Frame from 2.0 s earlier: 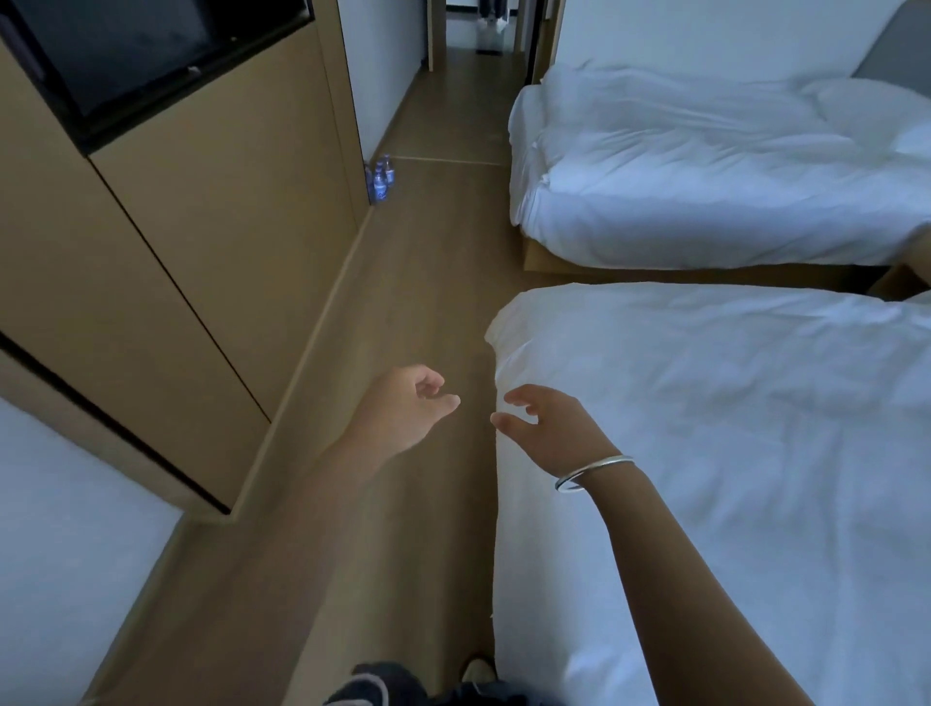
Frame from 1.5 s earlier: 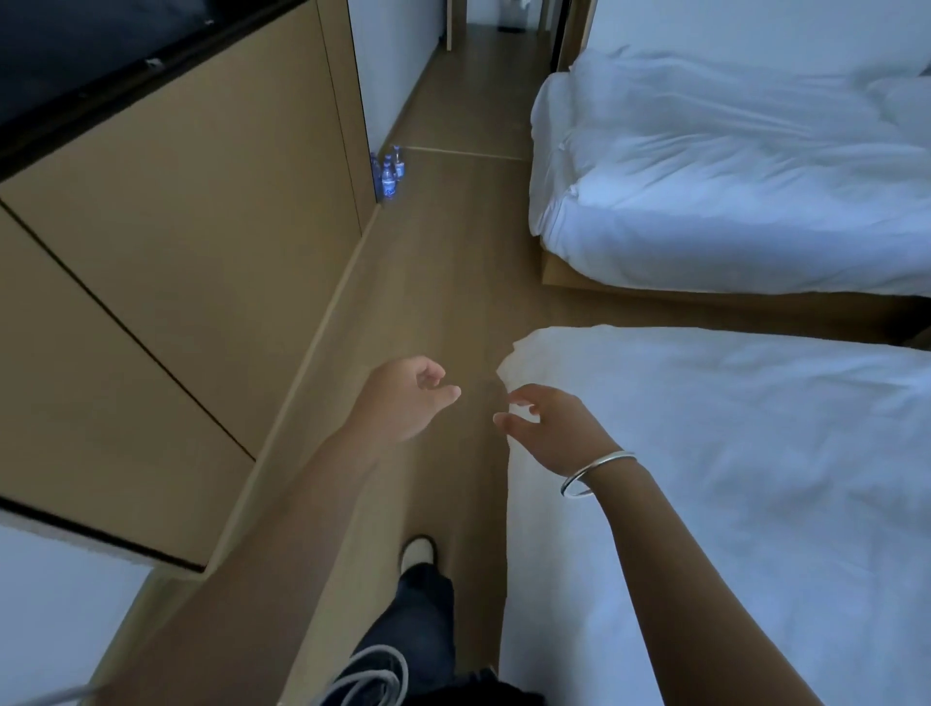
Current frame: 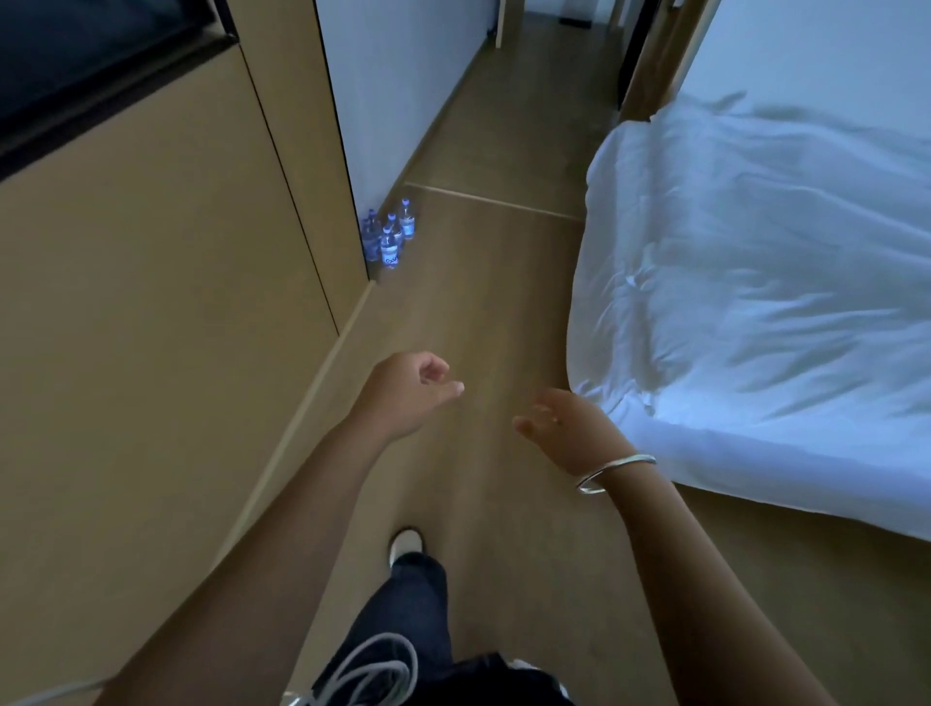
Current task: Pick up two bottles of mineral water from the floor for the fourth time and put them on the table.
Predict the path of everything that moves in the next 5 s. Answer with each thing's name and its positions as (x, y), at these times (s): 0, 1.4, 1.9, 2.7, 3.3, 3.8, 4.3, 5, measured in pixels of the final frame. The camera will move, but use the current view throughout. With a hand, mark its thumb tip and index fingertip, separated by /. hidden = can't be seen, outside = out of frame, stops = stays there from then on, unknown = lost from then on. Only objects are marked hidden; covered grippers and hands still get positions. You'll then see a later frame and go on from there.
water bottle with blue cap: (388, 249) (388, 249) (388, 249) (388, 249) (388, 249) (391, 246) (399, 205) (405, 150)
water bottle with blue cap: (394, 233) (394, 233) (394, 233) (394, 233) (394, 233) (396, 232) (399, 185) (398, 121)
left hand: (461, 380)/(450, 371) (449, 110)/(445, 106) (415, 100)/(409, 107) (396, 177)/(381, 186) (398, 238)/(380, 246) (396, 236)/(383, 241) (401, 199)/(395, 192) (406, 132)/(394, 142)
right hand: (514, 417)/(537, 425) (481, 118)/(484, 121) (434, 93)/(437, 96) (404, 155)/(402, 160) (399, 227)/(394, 222) (393, 229)/(388, 226) (402, 182)/(392, 176) (409, 115)/(388, 112)

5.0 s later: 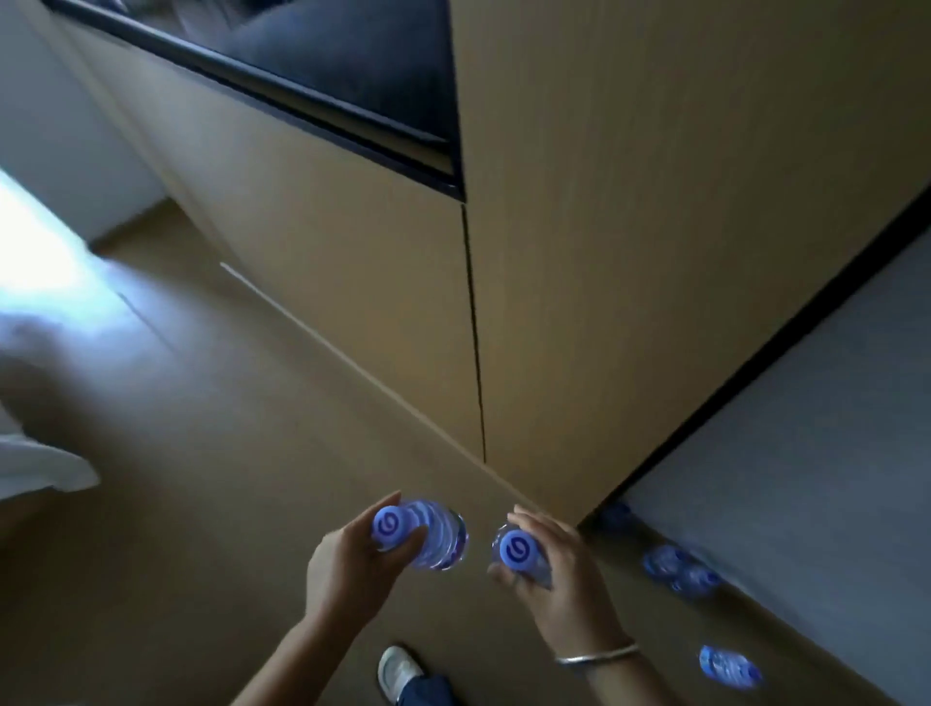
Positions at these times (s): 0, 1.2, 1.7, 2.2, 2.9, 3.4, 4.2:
water bottle with blue cap: (425, 533) (19, 396) outside outside outside outside outside
water bottle with blue cap: (521, 552) (103, 357) (49, 278) outside outside outside outside
left hand: (422, 533)/(403, 496) (32, 370)/(2, 390) outside outside outside outside outside
right hand: (492, 573)/(507, 518) (63, 355)/(60, 332) (5, 274)/(5, 263) outside outside outside outside

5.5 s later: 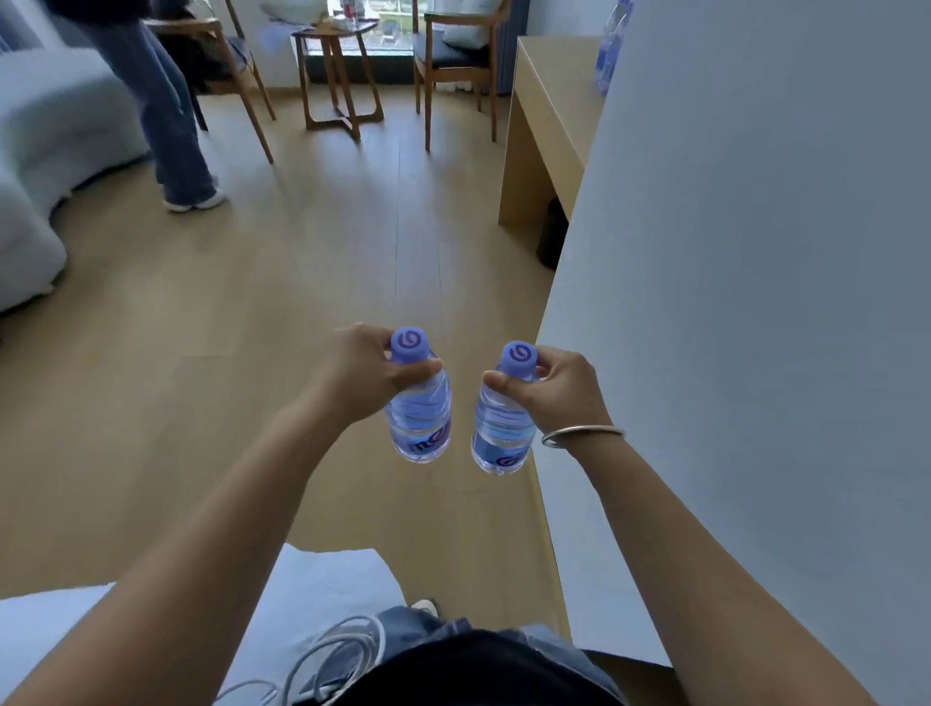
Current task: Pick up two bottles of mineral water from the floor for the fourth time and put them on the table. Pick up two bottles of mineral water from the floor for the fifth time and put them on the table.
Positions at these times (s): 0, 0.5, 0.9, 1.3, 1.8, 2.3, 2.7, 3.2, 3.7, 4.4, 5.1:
water bottle with blue cap: (417, 399) (427, 272) (462, 177) (485, 137) (513, 79) (572, 66) (596, 74) (597, 84) (600, 87) (600, 87) hidden
water bottle with blue cap: (505, 412) (499, 275) (522, 185) (532, 145) (542, 82) (593, 61) (609, 68) (609, 73) (607, 75) (607, 75) hidden
left hand: (439, 361)/(429, 372) (443, 220)/(426, 226) (478, 125)/(459, 123) (498, 83)/(483, 84) (521, 18)/(508, 26) (583, 5)/(568, 10) (610, 14)/(591, 11) (604, 20)/(593, 21) (567, 45)/(584, 41) (514, 80)/(536, 93) (404, 162)/(413, 169)
right hand: (484, 370)/(497, 368) (481, 220)/(494, 228) (509, 131)/(518, 140) (520, 91)/(529, 101) (536, 32)/(542, 37) (589, 12)/(597, 20) (606, 21)/(612, 23) (609, 21)/(615, 27) (580, 36)/(599, 53) (503, 80)/(509, 100) (376, 169)/(373, 195)

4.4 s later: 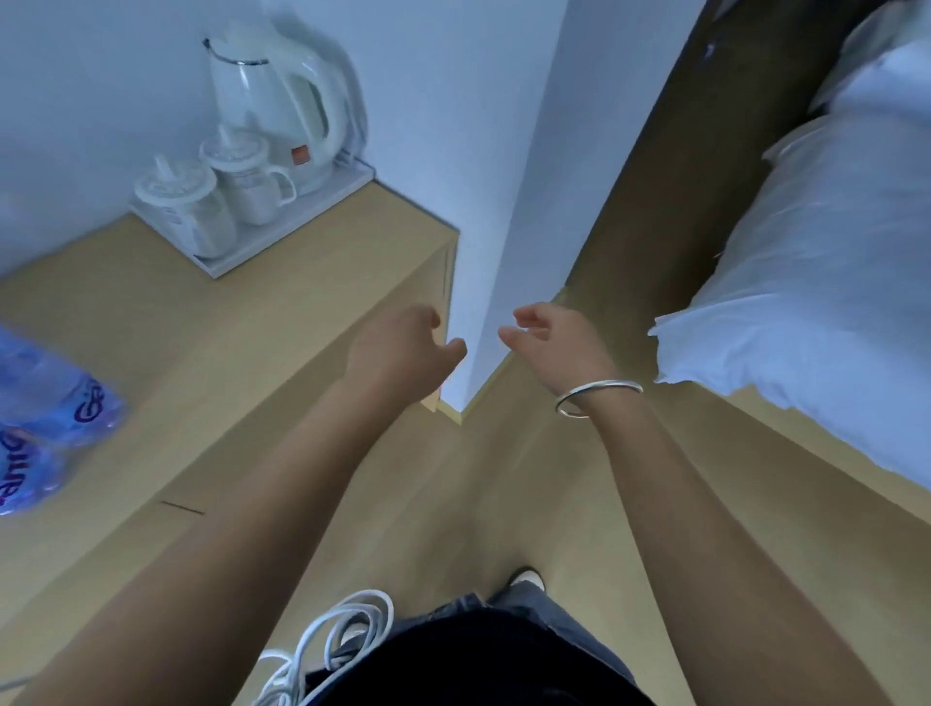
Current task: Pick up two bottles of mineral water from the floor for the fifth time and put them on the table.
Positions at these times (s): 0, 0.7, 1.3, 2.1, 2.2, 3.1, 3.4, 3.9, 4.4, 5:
left hand: (459, 329)/(434, 306) (755, 281)/(739, 279) (766, 151)/(748, 151) (798, 77)/(782, 75) (803, 66)/(787, 65) outside outside outside outside outside
right hand: (499, 323)/(509, 307) (789, 299)/(786, 297) (798, 174)/(798, 180) (817, 93)/(817, 101) (823, 81)/(824, 90) (806, 8)/(808, 16) (802, 7)/(804, 14) outside outside outside

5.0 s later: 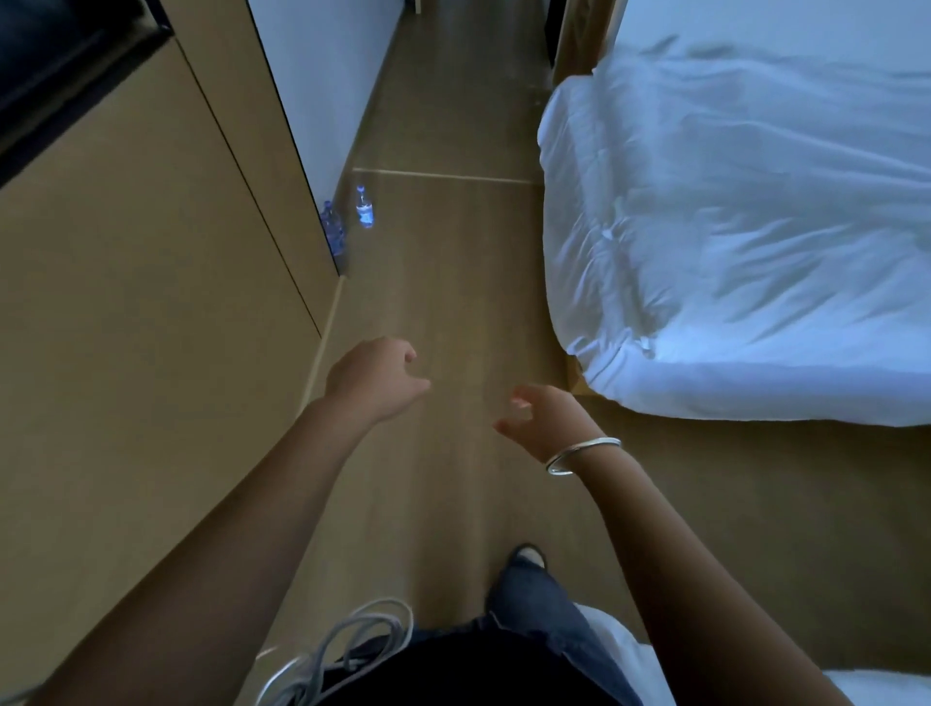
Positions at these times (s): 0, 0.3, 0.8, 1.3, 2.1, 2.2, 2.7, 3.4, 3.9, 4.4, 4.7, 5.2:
water bottle with blue cap: (333, 226) (333, 226) (333, 226) (333, 226) (333, 226) (333, 226) (333, 226) (333, 226) (333, 223) (350, 205) (360, 173) (352, 103)
water bottle with blue cap: (364, 208) (364, 208) (364, 208) (364, 208) (364, 208) (364, 208) (364, 208) (364, 208) (365, 207) (371, 190) (369, 154) (346, 85)
left hand: (427, 375)/(411, 346) (462, 261)/(446, 244) (455, 154)/(445, 157) (403, 76)/(399, 65) (391, 44)/(387, 49) (387, 45)/(379, 51) (352, 78)/(345, 87) (346, 188)/(335, 198) (333, 209)/(329, 208) (351, 188)/(341, 195) (358, 152)/(348, 160) (342, 76)/(341, 77)
right hand: (494, 419)/(504, 394) (515, 294)/(525, 292) (499, 171)/(501, 169) (444, 84)/(447, 85) (423, 40)/(422, 46) (418, 40)/(417, 46) (377, 55)/(377, 64) (371, 176)/(372, 178) (362, 203)/(358, 197) (369, 185)/(364, 183) (367, 147)/(360, 147) (348, 70)/(328, 74)

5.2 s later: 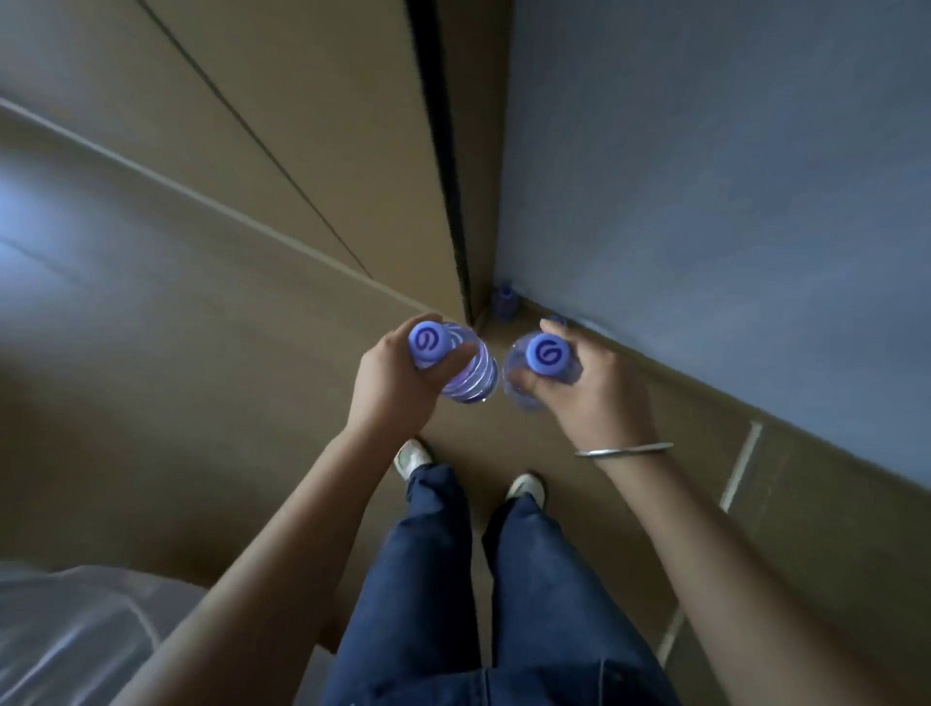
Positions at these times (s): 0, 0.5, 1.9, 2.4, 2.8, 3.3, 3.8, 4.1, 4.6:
water bottle with blue cap: (458, 362) outside outside outside outside outside outside outside outside
water bottle with blue cap: (535, 367) (57, 366) outside outside outside outside outside outside outside
left hand: (471, 344)/(457, 337) outside outside outside outside outside outside outside outside
right hand: (507, 370)/(538, 318) outside outside outside outside outside outside outside outside

